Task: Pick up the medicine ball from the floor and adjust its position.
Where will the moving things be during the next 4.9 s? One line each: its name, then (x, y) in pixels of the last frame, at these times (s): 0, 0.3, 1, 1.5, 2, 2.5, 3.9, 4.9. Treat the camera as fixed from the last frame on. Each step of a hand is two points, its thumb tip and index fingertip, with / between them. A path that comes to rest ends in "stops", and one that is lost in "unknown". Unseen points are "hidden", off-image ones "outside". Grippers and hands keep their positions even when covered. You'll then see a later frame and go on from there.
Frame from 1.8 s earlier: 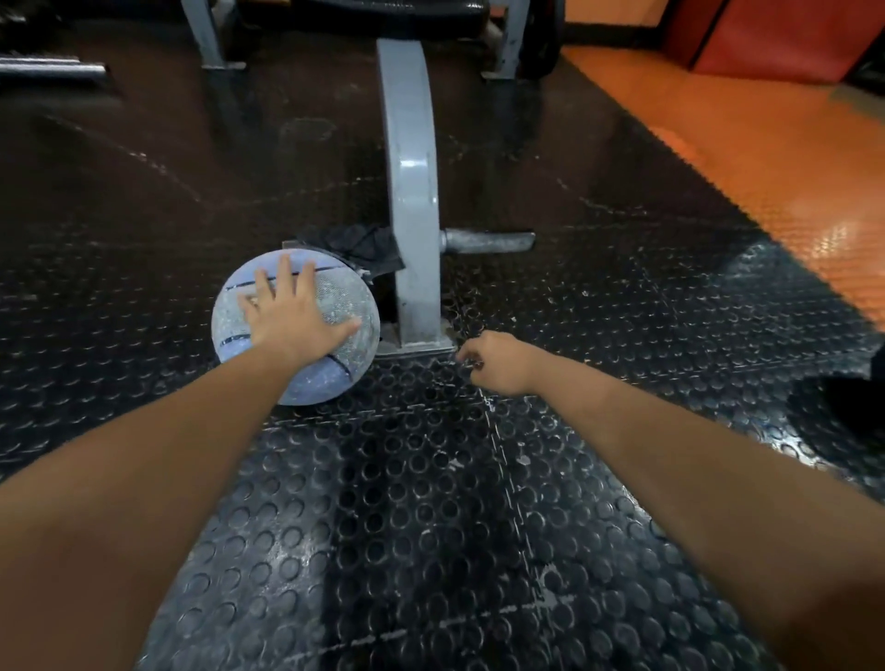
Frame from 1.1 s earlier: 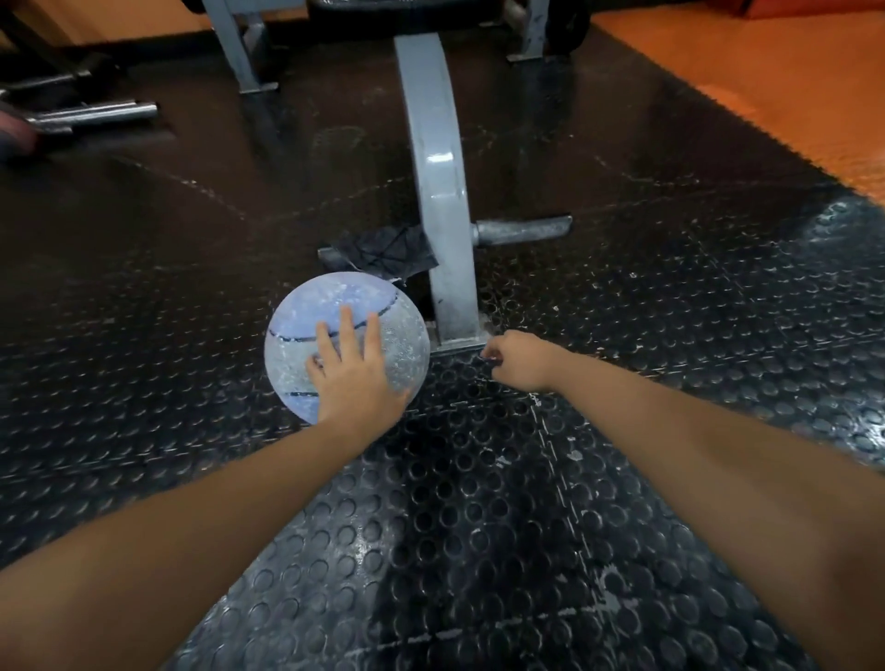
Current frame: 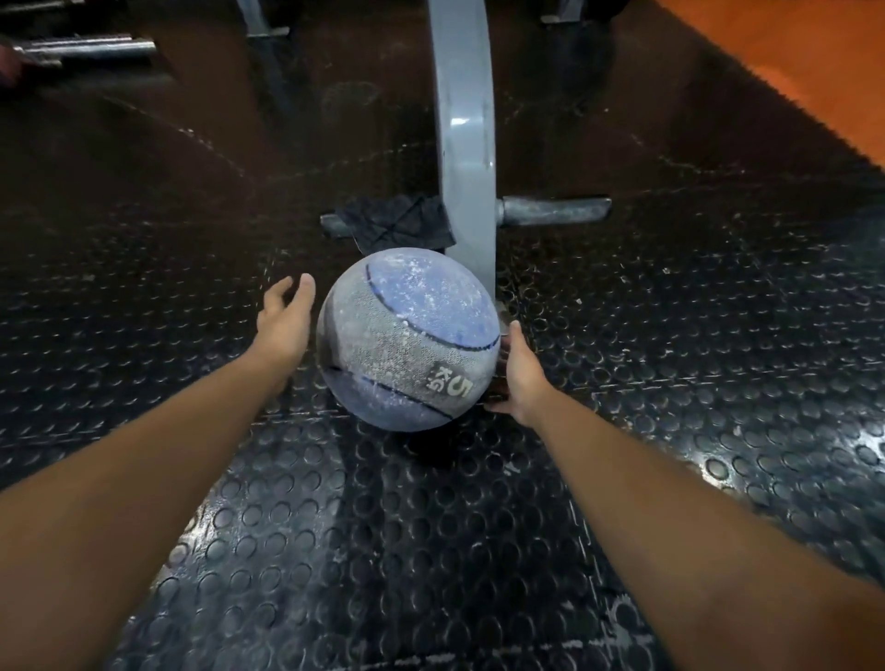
blue and grey 5 kg medicine ball: (408, 340) (418, 337) (415, 340) (441, 387) (509, 453) (491, 489) (479, 543) (476, 468)
dark grey striped towel: (396, 223) (396, 223) (396, 223) (396, 223) (396, 223) (396, 223) (396, 223) (419, 230)
left hand: (308, 272)/(290, 275) (336, 262)/(351, 282) (348, 284)/(372, 316) (359, 322)/(400, 354) (407, 391)/(451, 442) (376, 458)/(424, 524) (399, 342)/(378, 366) (416, 263)/(417, 190)
right hand: (511, 321)/(480, 341) (515, 330)/(469, 345) (499, 326)/(452, 352) (533, 366)/(480, 386) (608, 408)/(563, 448) (565, 397)/(559, 446) (379, 440)/(402, 438) (409, 348)/(415, 346)

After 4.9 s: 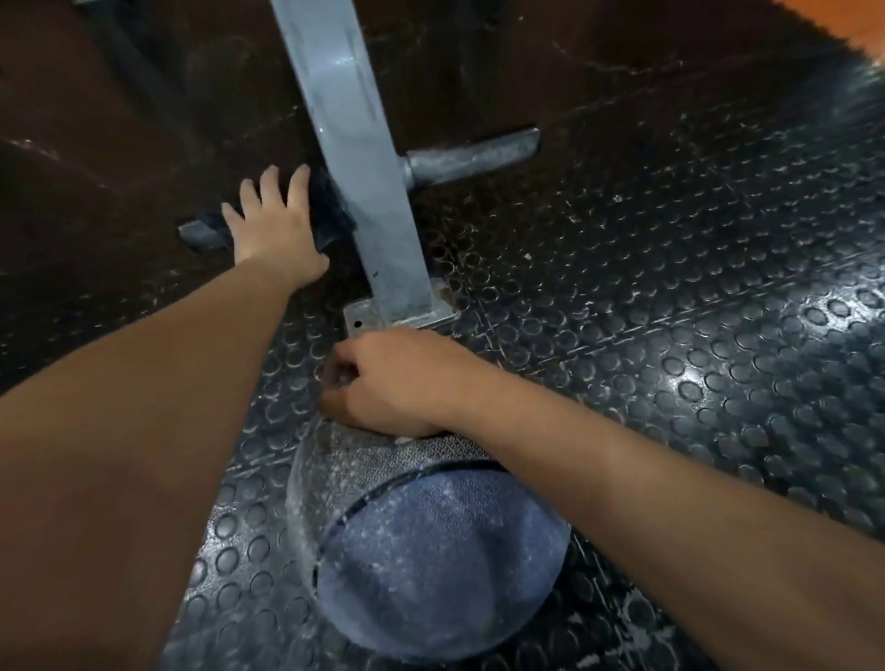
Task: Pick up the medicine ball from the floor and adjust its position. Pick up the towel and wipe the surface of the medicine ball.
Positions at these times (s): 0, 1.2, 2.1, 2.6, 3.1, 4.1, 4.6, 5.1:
blue and grey 5 kg medicine ball: (429, 523) (440, 546) (398, 501) (432, 583) outside outside outside outside
dark grey striped towel: (318, 214) (252, 315) (257, 360) (337, 446) outside outside outside outside
left hand: (321, 258)/(296, 166) (199, 294)/(219, 256) (212, 358)/(232, 317) (280, 467)/(290, 416) outside outside outside outside
right hand: (306, 394)/(323, 380) (312, 475)/(347, 387) (295, 390)/(342, 388) (327, 452)/(370, 393) outside/(406, 625) outside/(388, 613) outside/(396, 615) outside/(411, 647)

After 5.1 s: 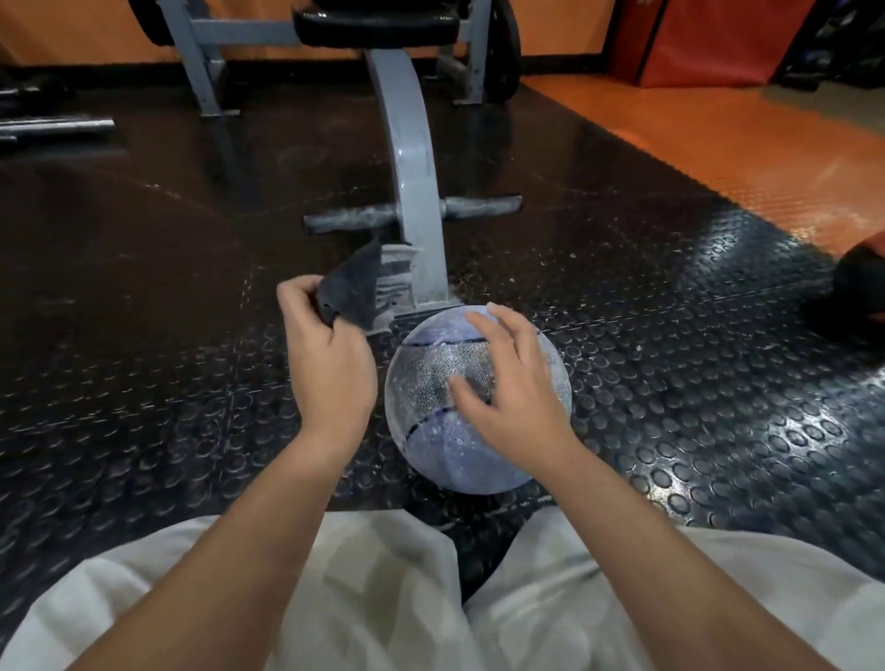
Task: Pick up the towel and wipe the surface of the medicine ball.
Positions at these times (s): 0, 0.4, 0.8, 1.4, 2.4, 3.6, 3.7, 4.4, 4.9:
dark grey striped towel: (366, 286) (495, 318) (454, 372) (465, 393) (501, 336) (496, 389) (516, 368) (571, 353) (547, 327)
left hand: (338, 297)/(338, 288) (475, 393)/(499, 336) (443, 302)/(442, 303) (454, 309)/(471, 310) (476, 327)/(471, 317) (459, 331)/(469, 325) (476, 357)/(470, 322) (514, 411)/(470, 321) (526, 402)/(465, 327)
right hand: (448, 370)/(462, 313) (492, 322)/(490, 288) (508, 316)/(494, 283) (487, 326)/(478, 341) (487, 313)/(511, 312) (486, 332)/(481, 317) (515, 307)/(507, 290) (554, 299)/(564, 285) (543, 339)/(524, 321)

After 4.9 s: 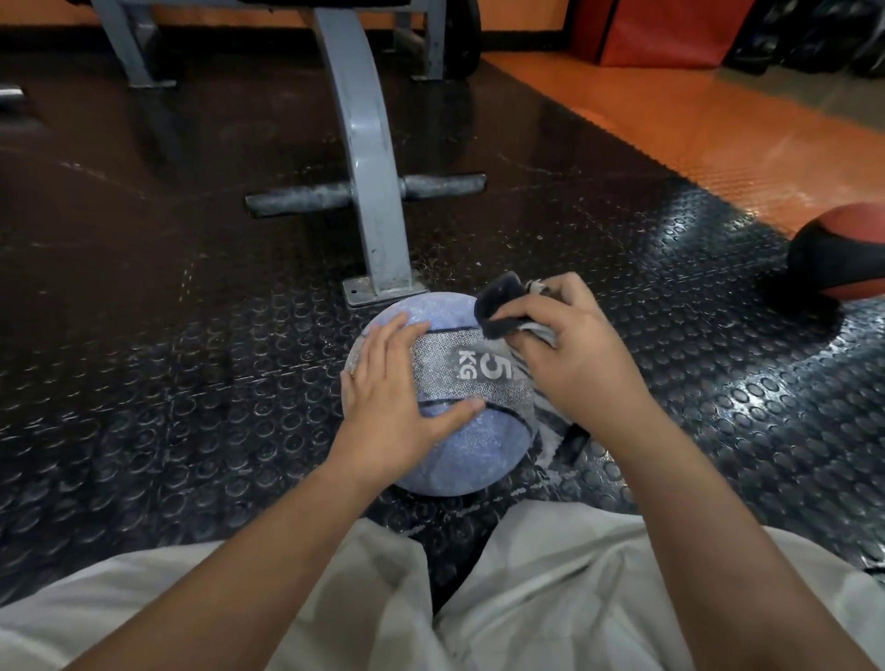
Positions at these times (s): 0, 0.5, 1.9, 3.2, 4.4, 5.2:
blue and grey 5 kg medicine ball: (441, 394) (440, 396) (444, 395) (440, 394) (463, 408) (442, 386)
dark grey striped towel: (514, 315) (482, 339) (494, 338) (448, 351) (464, 354) (434, 334)
left hand: (494, 400)/(425, 317) (482, 408)/(423, 308) (483, 418)/(428, 305) (482, 417)/(420, 312) (482, 441)/(419, 330) (446, 355)/(404, 278)
right hand: (510, 329)/(489, 309) (481, 348)/(472, 328) (528, 338)/(485, 308) (475, 354)/(430, 323) (475, 368)/(448, 335) (446, 332)/(421, 300)

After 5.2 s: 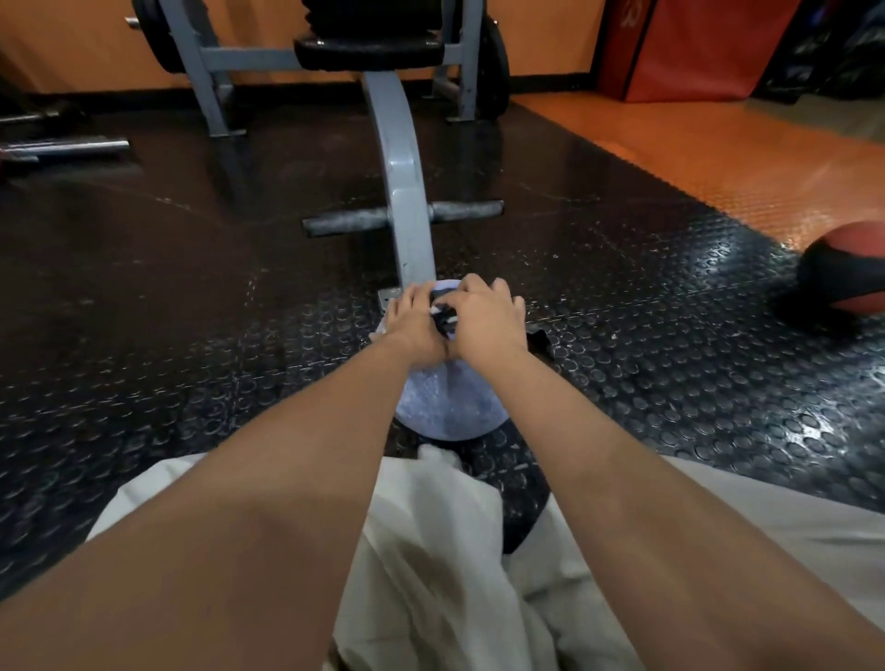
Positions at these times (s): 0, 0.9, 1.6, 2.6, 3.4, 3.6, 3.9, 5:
blue and grey 5 kg medicine ball: (451, 360) (468, 367) (457, 374) stops
dark grey striped towel: (445, 318) (478, 314) (455, 342) (459, 326) (458, 375) (467, 326) (455, 369) (485, 329)
left hand: (457, 340)/(426, 279) (502, 372)/(458, 285) (471, 389)/(438, 300) (483, 386)/(447, 290) (470, 399)/(440, 299) (484, 393)/(439, 296) (472, 394)/(432, 298) (482, 393)/(441, 294)
right hand: (454, 316)/(436, 292) (499, 320)/(476, 295) (464, 350)/(447, 320) (479, 330)/(455, 302) (477, 392)/(455, 369) (488, 327)/(466, 299) (466, 381)/(447, 360) (500, 335)/(475, 314)

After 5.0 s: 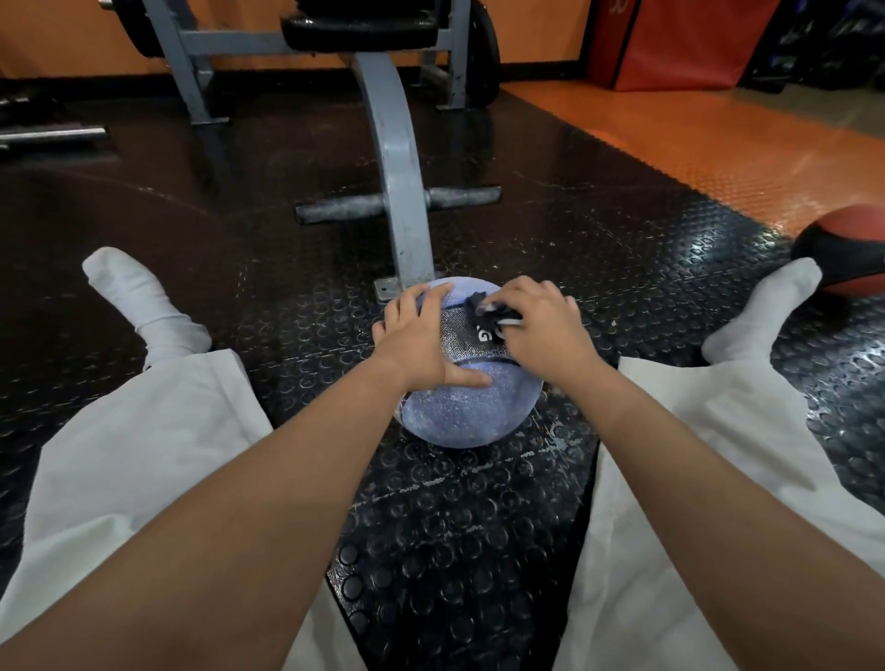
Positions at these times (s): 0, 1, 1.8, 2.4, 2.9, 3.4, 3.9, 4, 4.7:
dark grey striped towel: (494, 314) (504, 311) (454, 357) (459, 357) (460, 360) (517, 356) (465, 332) (482, 323) (498, 316)
left hand: (491, 379)/(447, 280) (495, 376)/(439, 277) (466, 382)/(434, 279) (472, 386)/(440, 279) (471, 385)/(436, 280) (496, 362)/(447, 267) (490, 393)/(450, 277) (490, 397)/(450, 280) (495, 392)/(458, 279)
right hand: (509, 320)/(483, 299) (526, 314)/(498, 294) (451, 377)/(447, 351) (455, 377)/(451, 354) (457, 374)/(453, 356) (522, 364)/(497, 340) (484, 326)/(457, 311) (504, 329)/(475, 312) (520, 324)/(492, 302)

